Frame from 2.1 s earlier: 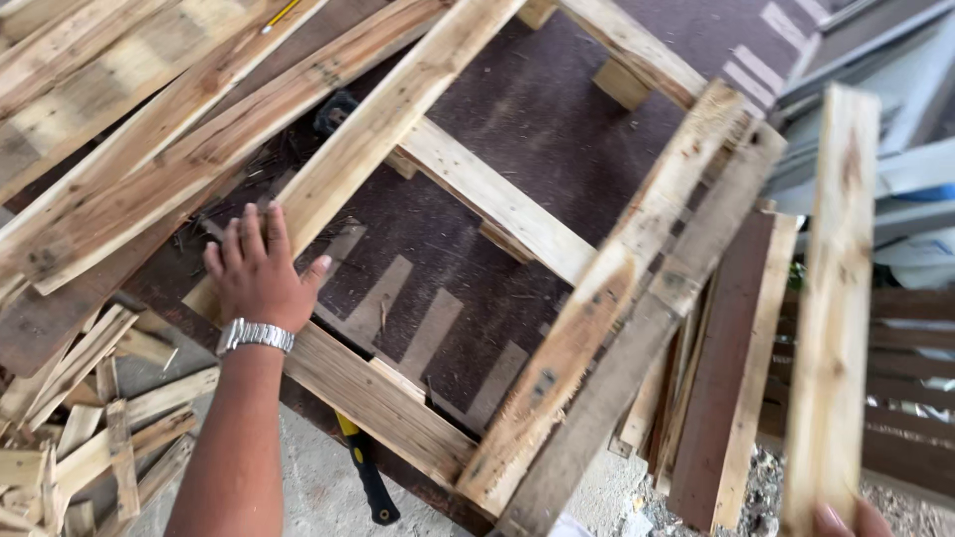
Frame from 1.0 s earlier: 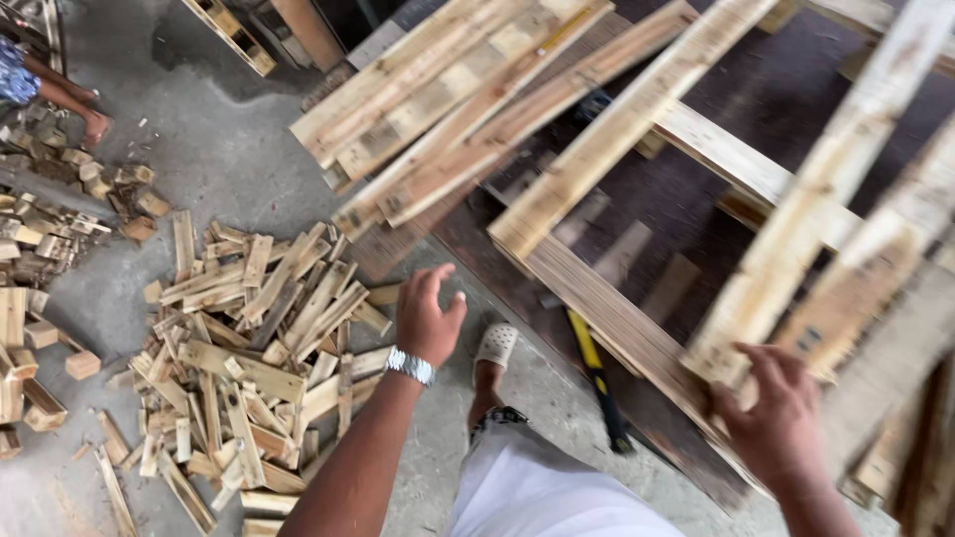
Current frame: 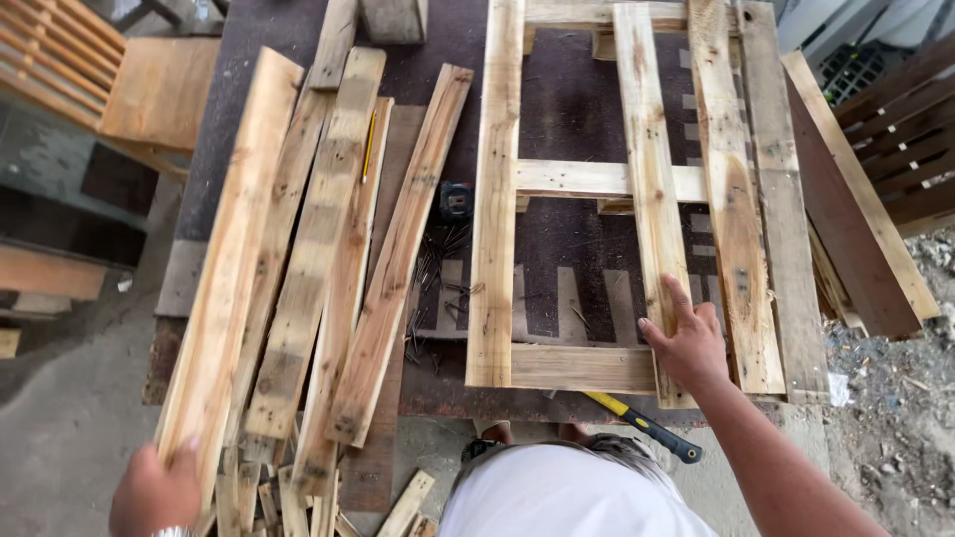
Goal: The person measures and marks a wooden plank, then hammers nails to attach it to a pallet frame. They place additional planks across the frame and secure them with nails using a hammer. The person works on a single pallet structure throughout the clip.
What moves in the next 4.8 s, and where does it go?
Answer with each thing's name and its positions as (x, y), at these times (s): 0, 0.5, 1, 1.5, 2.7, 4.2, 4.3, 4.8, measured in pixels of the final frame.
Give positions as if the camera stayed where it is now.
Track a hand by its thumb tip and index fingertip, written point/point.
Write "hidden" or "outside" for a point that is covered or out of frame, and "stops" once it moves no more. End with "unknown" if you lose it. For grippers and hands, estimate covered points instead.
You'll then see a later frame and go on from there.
pale knotty wooden plank: (652, 201) (656, 204) (658, 199) (655, 185) (614, 179) (615, 170) (615, 170) (625, 165)
pinkish tan wooden plank: (231, 261) (506, 142) (563, 164) (553, 168) (557, 173) stops
yellowish wooden plank: hidden (235, 248) (235, 248) (235, 248) (235, 248) (206, 181) (359, 175) (667, 177)
left hand: (199, 437)/(169, 462) (491, 325)/(466, 303) (563, 334)/(533, 283) (561, 338)/(534, 289) (575, 350)/(534, 296) (279, 385)/(270, 381) (389, 363)/(387, 359) (630, 330)/(606, 287)
right hand: (643, 324)/(670, 275) (634, 321)/(662, 271) (628, 330)/(654, 269) (616, 332)/(648, 264) (585, 330)/(615, 263) (602, 331)/(628, 281) (572, 336)/(592, 282) (654, 280)/(698, 243)

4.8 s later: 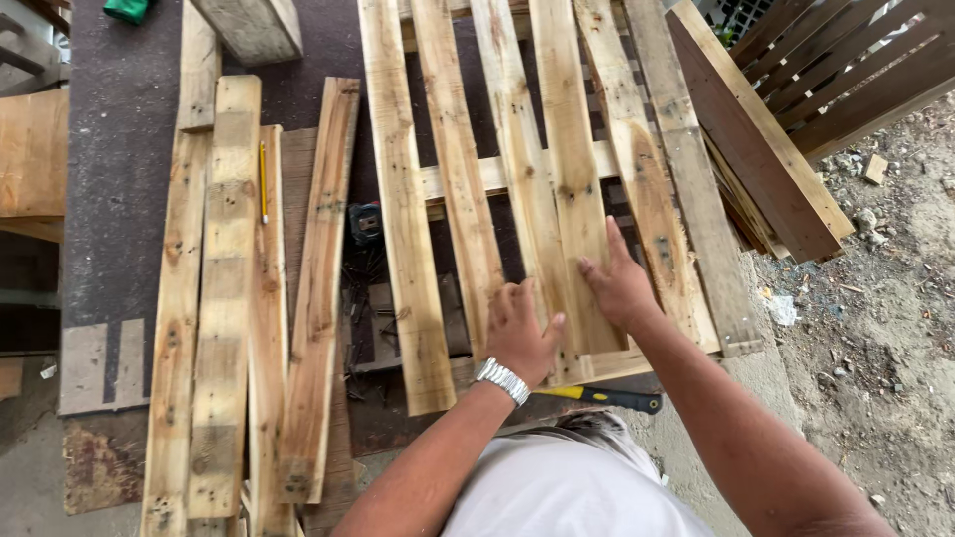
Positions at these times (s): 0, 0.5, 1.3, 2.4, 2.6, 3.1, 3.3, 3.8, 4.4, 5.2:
pale knotty wooden plank: (521, 157) (530, 177) stops
rough plank with brown patch: (636, 149) (636, 149) (636, 149) (640, 164) (637, 162) (632, 163) (633, 166) (635, 168) (636, 171) (626, 168)
left hand: (563, 319)/(532, 280) (576, 328)/(521, 268) (573, 315)/(540, 265) (651, 233)/(616, 182) (644, 232)/(610, 182) (634, 236)/(600, 192) (632, 236)/(597, 194) (635, 235)/(601, 192) (631, 236)/(597, 196) (624, 234)/(590, 194)
right hand: (579, 262)/(615, 217) (594, 277)/(611, 235) (635, 294)/(633, 247) (639, 319)/(663, 247) (637, 322)/(655, 249) (657, 333)/(662, 269) (663, 331)/(667, 266) (662, 333)/(665, 271) stops

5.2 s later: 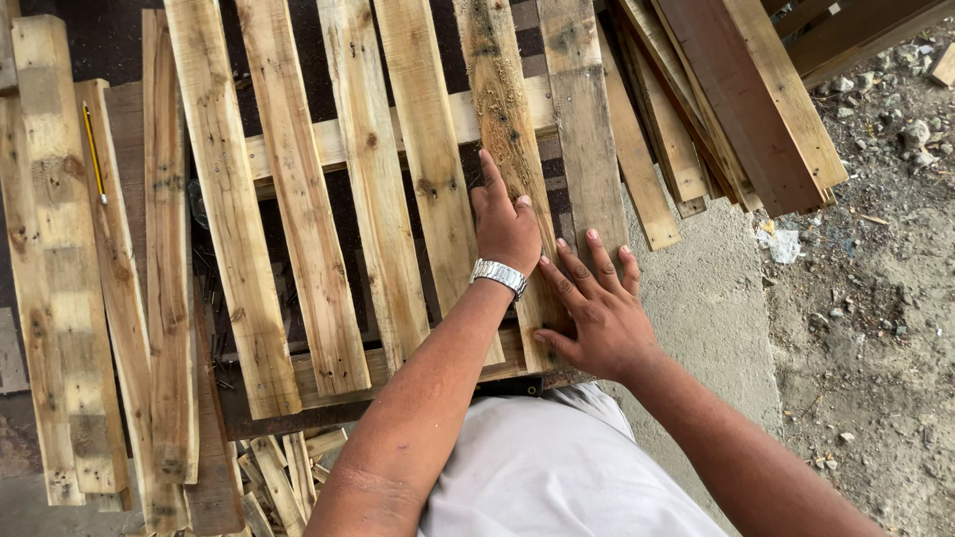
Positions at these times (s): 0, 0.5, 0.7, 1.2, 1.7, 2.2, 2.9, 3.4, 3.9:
yellowish wooden plank: (430, 131) (430, 131) (430, 131) (436, 158) (429, 141) stops
rough plank with brown patch: (504, 119) (511, 132) (513, 152) (500, 121) stops
left hand: (519, 199)/(474, 150) (521, 203)/(475, 156) (523, 206)/(479, 154) (490, 245)/(435, 175) (490, 269)/(441, 202) (492, 261)/(442, 201) (423, 222)/(372, 179) (417, 223)/(367, 181) (364, 240)/(313, 200)

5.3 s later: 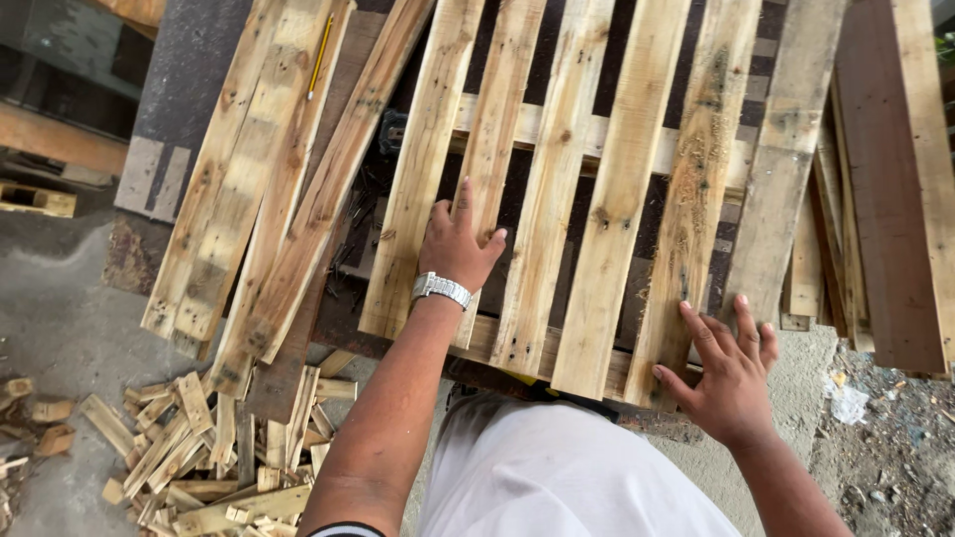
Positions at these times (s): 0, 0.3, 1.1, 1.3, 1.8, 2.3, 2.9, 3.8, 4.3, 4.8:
reddish streaked wooden plank: (339, 164) (339, 164) (313, 146) stops
handful of dark nails: hidden hidden (367, 202) (367, 202) hidden hidden (376, 171) (359, 227) (371, 228) (350, 251)
claw hammer with yellow and black handle: (534, 386) (534, 386) (534, 386) (534, 386) (534, 386) (534, 386) (534, 386) (534, 386) (527, 399) (532, 502)
left hand: (501, 235)/(463, 176) (424, 233)/(414, 204) (317, 237)/(300, 205) (357, 214)/(350, 190) (424, 192)/(411, 170) (417, 191)/(415, 183) (372, 163)/(380, 153) (378, 230)/(376, 230) (383, 230)/(377, 224) (353, 256)/(359, 247)
right hand: (656, 369)/(684, 305) (667, 364)/(689, 305) (565, 522)/(575, 510) outside/(577, 535) outside outside outside (559, 454)/(590, 414) (540, 416)/(553, 386) (525, 511)/(539, 498)

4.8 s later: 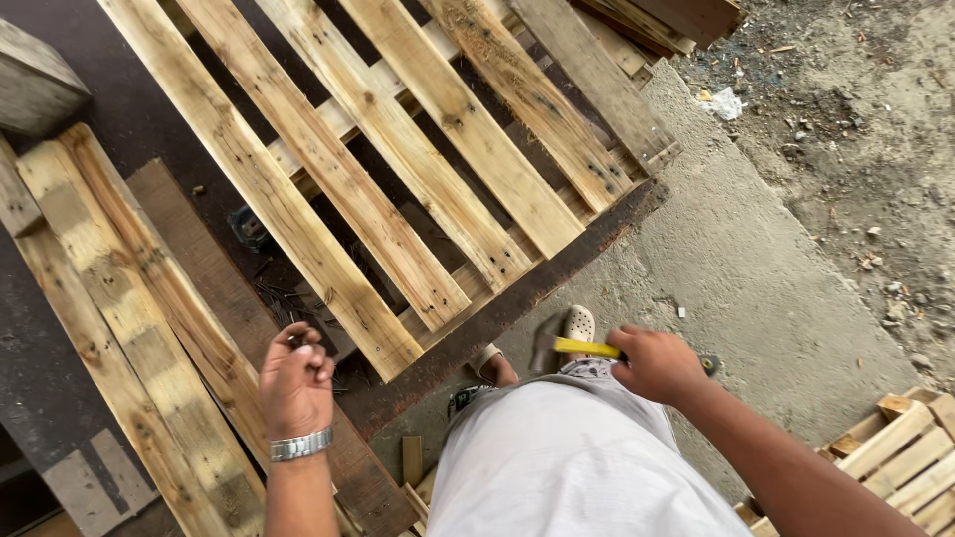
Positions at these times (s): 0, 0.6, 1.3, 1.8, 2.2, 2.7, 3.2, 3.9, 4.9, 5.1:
handful of dark nails: (300, 342) (507, 260) (588, 172) (601, 174) (603, 179) (600, 180) (581, 176) hidden hidden hidden
claw hammer with yellow and black handle: (612, 352) (718, 350) (749, 293) (734, 263) (738, 216) (724, 208) (721, 219) (792, 213) (750, 192) (935, 234)
left hand: (307, 344)/(304, 334) (506, 259)/(512, 259) (590, 175)/(588, 170) (606, 177)/(602, 172) (607, 182)/(607, 175) (608, 181)/(607, 176) (585, 167)/(588, 168) (537, 101)/(529, 96) (546, 103)/(530, 71) (545, 103)/(530, 73)
right hand: (618, 368)/(616, 351) (723, 370)/(725, 356) (761, 320)/(755, 297) (749, 292)/(744, 265) (750, 243)/(749, 221) (724, 228)/(723, 209) (737, 243)/(736, 231) (761, 245)/(765, 237) (738, 228)/(742, 237) (790, 226)/(776, 241)

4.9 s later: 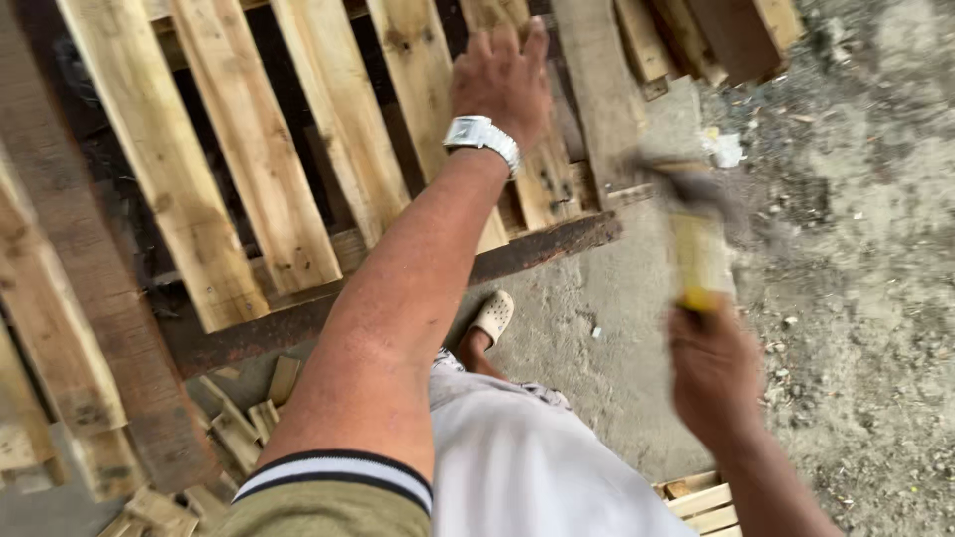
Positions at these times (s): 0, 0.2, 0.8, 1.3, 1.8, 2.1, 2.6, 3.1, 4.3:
yellowish wooden plank: (419, 72) (419, 72) (419, 72) (419, 72) (419, 72) (419, 72) (419, 72) (406, 7) outside
handful of dark nails: hidden hidden hidden hidden (454, 149) (414, 296) hidden hidden (454, 222)
claw hammer with yellow and black handle: (700, 280) (851, 433) (931, 372) (617, 281) (623, 402) (626, 438) (568, 355) (531, 334) (550, 367)
left hand: (537, 70)/(534, 21) (537, 71)/(533, 22) (534, 71)/(533, 21) (538, 76)/(535, 24) (440, 106)/(446, 95) (409, 268)/(424, 268) (465, 253)/(445, 217) (466, 263)/(478, 192) (474, 251)/(468, 197)
right hand: (669, 315)/(669, 325) (717, 353)/(696, 357) (787, 347)/(773, 351) (634, 326)/(645, 329) (620, 420)/(629, 420) (613, 445)/(621, 438) (568, 384)/(579, 388) (520, 361)/(531, 368) (533, 390)/(536, 401)

